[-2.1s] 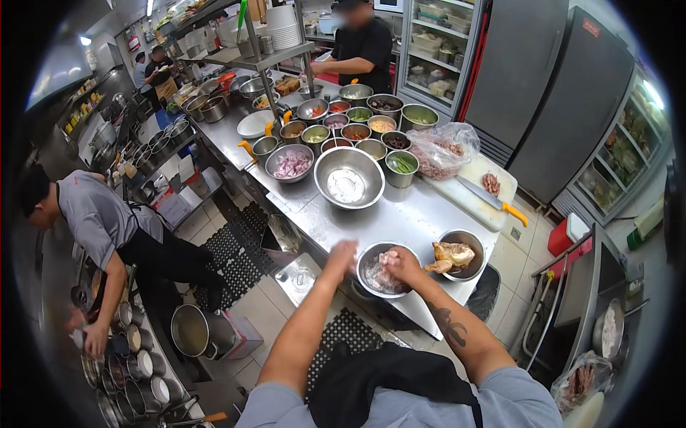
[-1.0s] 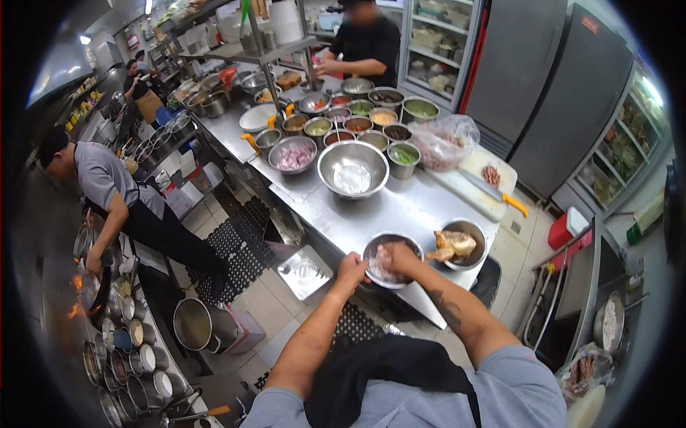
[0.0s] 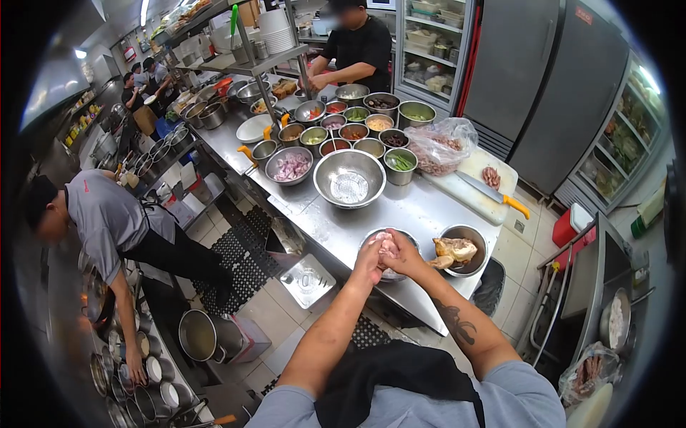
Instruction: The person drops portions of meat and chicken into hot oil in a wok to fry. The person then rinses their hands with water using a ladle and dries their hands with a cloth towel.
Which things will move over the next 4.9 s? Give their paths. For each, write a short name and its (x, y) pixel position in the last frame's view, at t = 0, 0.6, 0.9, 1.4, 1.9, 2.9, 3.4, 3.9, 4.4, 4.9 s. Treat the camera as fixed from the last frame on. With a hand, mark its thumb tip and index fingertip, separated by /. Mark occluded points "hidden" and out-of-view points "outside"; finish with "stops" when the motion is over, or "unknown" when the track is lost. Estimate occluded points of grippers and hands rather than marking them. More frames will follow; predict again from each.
clump of raw coated meat pieces: (386, 245) (390, 245) (389, 251) (389, 252) (387, 245) (387, 240) (384, 239) (359, 231) (370, 242) (383, 243)
left hand: (381, 234)/(387, 234) (387, 235)/(397, 237) (378, 238)/(392, 237) (383, 237)/(396, 237) (371, 235)/(388, 235) (376, 232)/(386, 231) (380, 228)/(393, 227) (346, 213)/(364, 217) (367, 228)/(373, 229) (382, 231)/(389, 231)
right hand: (382, 254)/(387, 231) (387, 247)/(390, 232) (395, 244)/(392, 232) (394, 236)/(396, 230) (383, 244)/(385, 240) (383, 237)/(383, 232) (389, 237)/(388, 229) (391, 256)/(392, 255) (393, 234)/(393, 234) (397, 231)/(395, 230)

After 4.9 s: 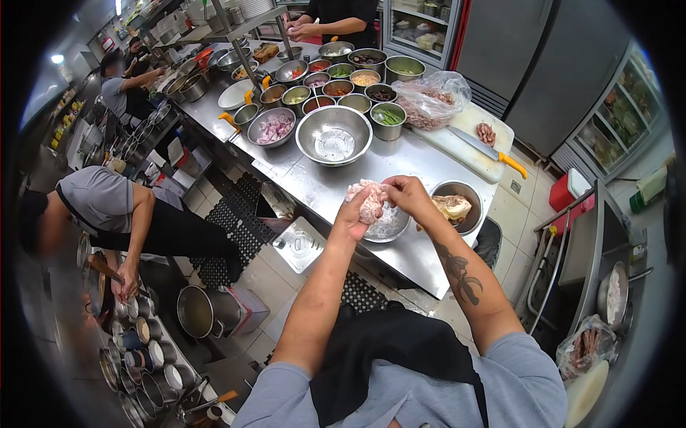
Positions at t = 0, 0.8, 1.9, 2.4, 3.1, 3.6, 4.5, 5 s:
clump of raw coated meat pieces: (369, 200) (376, 206) (379, 210) (347, 245) (249, 405) outside outside outside
left hand: (368, 188)/(375, 187) (376, 193)/(382, 191) (377, 201)/(380, 193) (343, 236)/(347, 226) (238, 403)/(235, 397) outside outside outside
right hand: (384, 187)/(382, 187) (385, 194)/(381, 192) (388, 188)/(384, 189) (353, 218)/(349, 218) (235, 392)/(232, 391) outside outside outside

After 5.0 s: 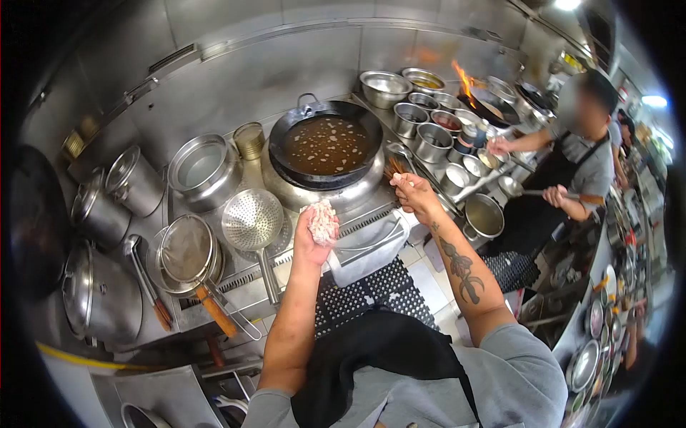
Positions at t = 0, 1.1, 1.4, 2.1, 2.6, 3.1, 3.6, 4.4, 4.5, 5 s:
clump of raw coated meat pieces: (323, 221) (322, 208) (313, 207) (313, 204) (301, 206) (306, 209) stops
left hand: (311, 209)/(325, 206) (320, 198)/(321, 192) (310, 199)/(314, 191) (311, 195)/(312, 190) (297, 200)/(299, 194) (287, 201)/(301, 194) (301, 196)/(304, 191) (309, 193)/(307, 181) (312, 192)/(309, 182) (303, 192)/(306, 188)
right hand: (397, 177)/(393, 185) (326, 192)/(320, 188) (321, 179)/(316, 182) (322, 178)/(320, 179) (352, 144)/(343, 147) (338, 147)/(342, 149) (326, 156)/(319, 150) (311, 179)/(307, 183) (312, 184)/(311, 188) (323, 161)/(316, 163)

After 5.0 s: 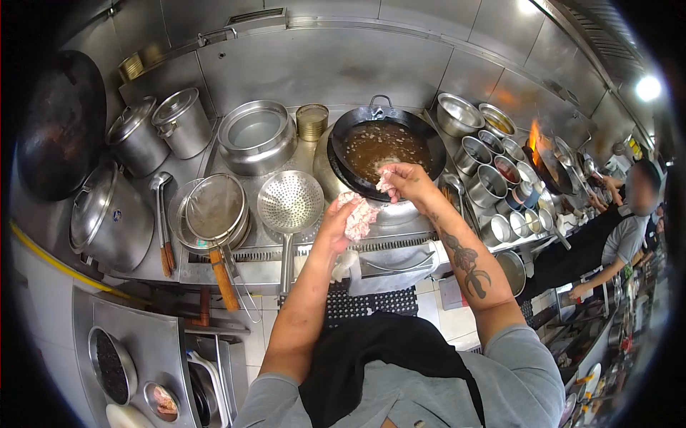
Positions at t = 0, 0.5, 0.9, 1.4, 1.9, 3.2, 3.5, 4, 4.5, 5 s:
clump of raw coated meat pieces: (358, 216) (344, 223) (350, 210) (350, 212) (347, 213) (337, 215) (347, 213) (350, 209) (346, 210) (353, 211)
left hand: (356, 200)/(360, 196) (342, 218)/(342, 205) (349, 201)/(350, 195) (351, 201)/(355, 195) (346, 202)/(348, 199) (334, 205)/(337, 200) (348, 210)/(350, 203) (353, 206)/(358, 198) (348, 207)/(350, 197) (353, 199)/(356, 195)
right hand: (387, 176)/(379, 175) (421, 172)/(417, 165) (381, 190)/(381, 175) (360, 196)/(355, 198) (390, 173)/(383, 174) (344, 211)/(339, 205) (358, 207)/(356, 206) (363, 192)/(360, 193) (376, 179)/(371, 182) (370, 200)/(369, 202)

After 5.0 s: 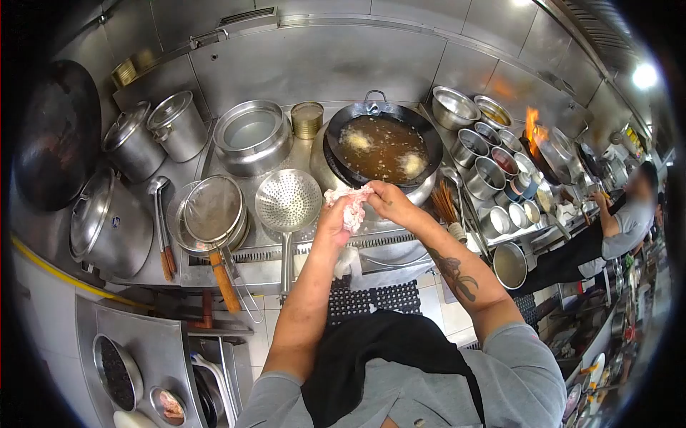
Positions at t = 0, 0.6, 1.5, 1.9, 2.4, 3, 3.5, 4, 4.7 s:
clump of raw coated meat pieces: (350, 208) (343, 218) (359, 218) (358, 219) (341, 214) (351, 218) (355, 216) (362, 215) (359, 220)
left hand: (350, 196)/(353, 192) (331, 206)/(347, 198) (361, 205)/(361, 195) (360, 200)/(360, 191) (335, 198)/(338, 194) (352, 208)/(354, 196) (357, 207)/(354, 200) (362, 208)/(362, 200) (363, 211)/(361, 205)
right hand: (367, 196)/(366, 198) (412, 159)/(409, 158) (364, 180)/(360, 179) (361, 198)/(359, 199) (400, 162)/(401, 162) (361, 191)/(360, 185) (358, 203)/(357, 202) (371, 192)/(369, 187) (363, 210)/(368, 205)

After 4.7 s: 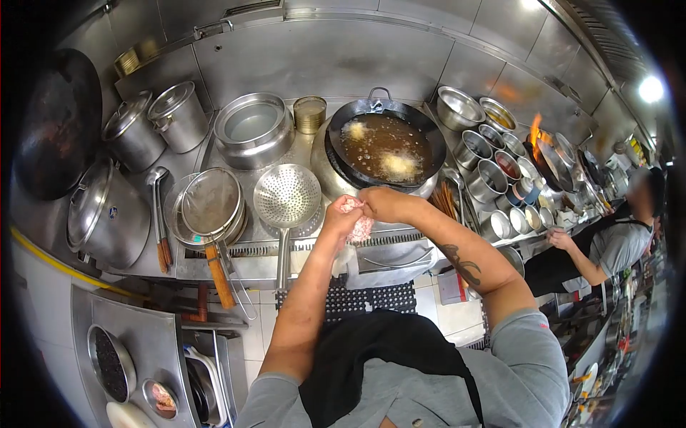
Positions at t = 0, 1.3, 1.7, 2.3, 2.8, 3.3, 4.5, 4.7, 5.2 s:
clump of raw coated meat pieces: (358, 219) (337, 206) (343, 207) (339, 210) (331, 219) (351, 208) (353, 215) (354, 214) (339, 208)
left hand: (363, 210)/(361, 204) (337, 198)/(338, 190) (340, 199)/(344, 192) (338, 197)/(343, 193) (326, 212)/(332, 205) (349, 202)/(353, 195) (363, 208)/(362, 204) (364, 208)/(361, 204) (343, 197)/(343, 194)
right hand: (363, 210)/(368, 205) (368, 201)/(366, 182) (361, 189)/(354, 190) (375, 181)/(369, 177) (428, 155)/(428, 140) (363, 195)/(360, 194) (367, 215)/(369, 211) (366, 214)/(369, 209) (381, 190)/(373, 190)

